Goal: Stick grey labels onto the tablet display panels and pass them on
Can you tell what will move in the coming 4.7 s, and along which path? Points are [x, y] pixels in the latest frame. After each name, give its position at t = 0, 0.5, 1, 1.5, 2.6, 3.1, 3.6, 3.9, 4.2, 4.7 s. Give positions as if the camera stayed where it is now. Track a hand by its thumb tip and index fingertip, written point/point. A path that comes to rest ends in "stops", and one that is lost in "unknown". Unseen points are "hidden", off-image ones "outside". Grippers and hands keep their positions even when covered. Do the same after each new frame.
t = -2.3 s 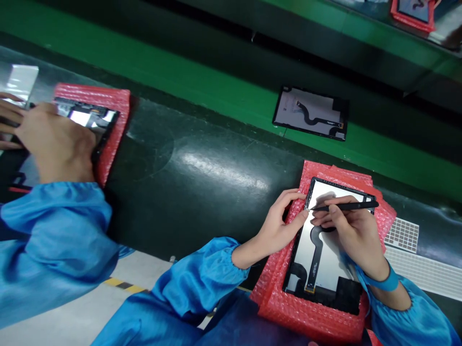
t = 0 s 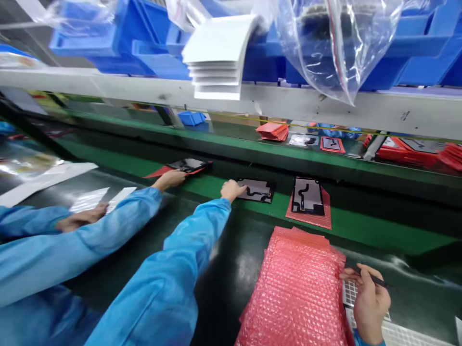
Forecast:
tablet display panel: [254, 190] [262, 215] [273, 252] [291, 313] [297, 301] stops
black tweezers: [368, 276] [382, 284] [395, 298] [369, 275] [363, 294] [357, 301] stops
right hand: [362, 268]/[360, 268] [378, 274]/[376, 272] [386, 287]/[385, 289] [357, 270]/[359, 273] [356, 291]/[353, 293] [346, 299]/[344, 299] stops

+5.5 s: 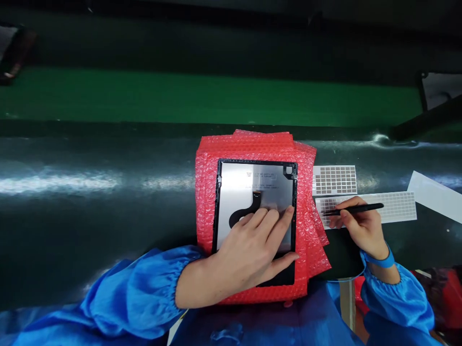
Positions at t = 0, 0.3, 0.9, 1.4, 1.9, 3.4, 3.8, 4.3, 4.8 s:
tablet display panel: [256, 219] [256, 219] [256, 219] [256, 219] [256, 219] [256, 219] [256, 219] [256, 219] [251, 234]
red bubble wrap bag: [251, 220] [251, 220] [251, 220] [251, 220] [251, 220] [251, 220] [251, 220] [251, 220] [250, 235]
black tweezers: [354, 209] [348, 209] [347, 208] [346, 209] [356, 206] [241, 179] [246, 177] [315, 188] [327, 190]
left hand: [295, 249]/[292, 209] [295, 249]/[292, 208] [294, 249]/[292, 208] [295, 249]/[292, 208] [296, 252]/[290, 211] [252, 245]/[266, 220] [249, 248]/[259, 220] [212, 201]/[210, 207] [225, 203]/[215, 165]
right hand: [339, 208]/[338, 208] [332, 210]/[332, 210] [332, 209]/[332, 210] [332, 210]/[330, 210] [347, 204]/[344, 208] [219, 180]/[237, 185] [227, 177]/[242, 182] [307, 185]/[303, 185] [324, 185]/[320, 183]

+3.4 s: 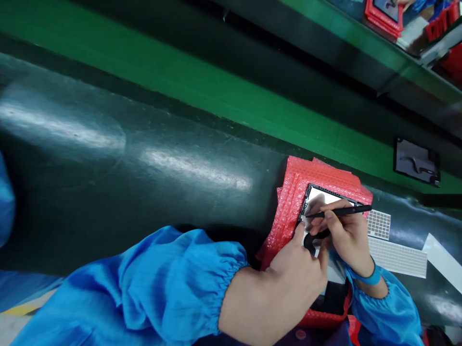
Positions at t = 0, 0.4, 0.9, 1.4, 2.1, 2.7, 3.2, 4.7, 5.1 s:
tablet display panel: [328, 245] [328, 245] [328, 245] [329, 258] [314, 112] [304, 105] stops
tablet display panel: [417, 161] [417, 161] [417, 161] [417, 161] [417, 161] [417, 161] [358, 148] [326, 237] [326, 237]
red bubble wrap bag: [325, 246] [325, 246] [325, 246] [322, 258] [306, 119] [293, 110] stops
black tweezers: [341, 211] [345, 211] [383, 233] [383, 235] [396, 233] [402, 234] [453, 262] [392, 218] [388, 231]
left hand: [307, 266]/[319, 244] [307, 268]/[317, 243] [288, 216]/[281, 220] [325, 228]/[323, 194] [321, 82]/[312, 73] [354, 140]/[345, 138] [361, 109]/[356, 101] unknown
right hand: [325, 208]/[322, 211] [334, 208]/[329, 211] [376, 228]/[371, 227] [383, 231]/[375, 227] [397, 226]/[380, 222] [403, 227]/[388, 223] [449, 253]/[441, 248] [385, 213]/[375, 213] [383, 227]/[374, 227]

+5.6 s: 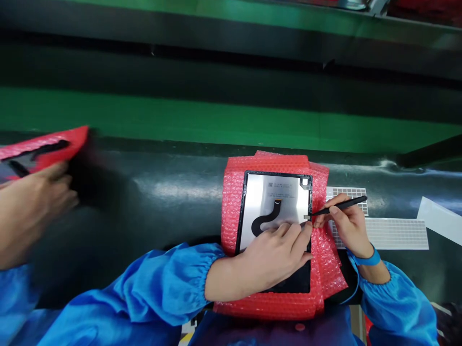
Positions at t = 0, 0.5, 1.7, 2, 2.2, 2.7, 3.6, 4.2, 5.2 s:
black tweezers: [339, 207] [339, 206] [371, 226] [367, 220] [366, 218] [366, 216] [363, 235] [364, 233] [250, 197]
left hand: [310, 251]/[309, 223] [308, 251]/[309, 223] [309, 250]/[307, 215] [341, 292]/[336, 242] [336, 291]/[332, 238] [334, 285]/[330, 239] [334, 284]/[328, 241] [335, 284]/[330, 242] [290, 278]/[289, 232]
right hand: [329, 205]/[326, 207] [329, 205]/[326, 207] [355, 222]/[353, 221] [350, 217]/[347, 215] [349, 216]/[346, 215] [350, 214]/[347, 213] [345, 234]/[344, 233] [349, 230]/[347, 231] [263, 195]/[267, 196]

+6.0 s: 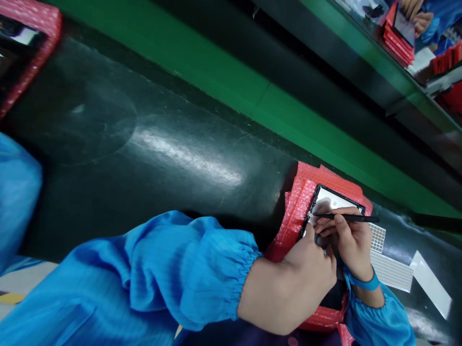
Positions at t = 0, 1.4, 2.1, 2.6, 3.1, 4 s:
tablet display panel: [328, 244] [328, 244] [396, 263] [348, 123] hidden hidden
red bubble wrap bag: [324, 247] [324, 247] [387, 283] [341, 134] hidden hidden
black tweezers: [346, 217] [370, 245] [404, 262] [375, 246] [383, 250] [383, 250]
stack of red bubble wrap bags: [320, 250] [320, 250] [320, 250] [320, 250] [310, 259] [280, 253]
left hand: [316, 278]/[322, 254] [293, 226]/[286, 236] [353, 208]/[355, 159] [335, 104]/[333, 74] [300, 237]/[286, 227] [276, 233]/[270, 209]
right hand: [336, 213]/[331, 214] [359, 238]/[354, 230] [399, 250]/[392, 243] [377, 258]/[378, 237] [343, 255]/[341, 237] [363, 255]/[350, 224]

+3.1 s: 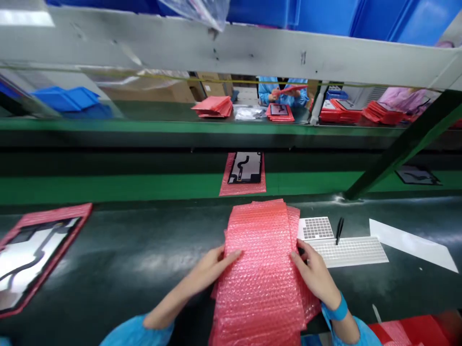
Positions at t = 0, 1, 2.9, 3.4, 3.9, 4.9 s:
stack of red bubble wrap bags: [263, 272] [248, 286] hidden [186, 254] stops
bunch of red bubble wrap bags: hidden hidden outside outside outside [350, 339]
left hand: [240, 254]/[235, 256] [221, 262]/[226, 250] unknown
right hand: [291, 253]/[291, 241] [292, 241]/[287, 225] unknown

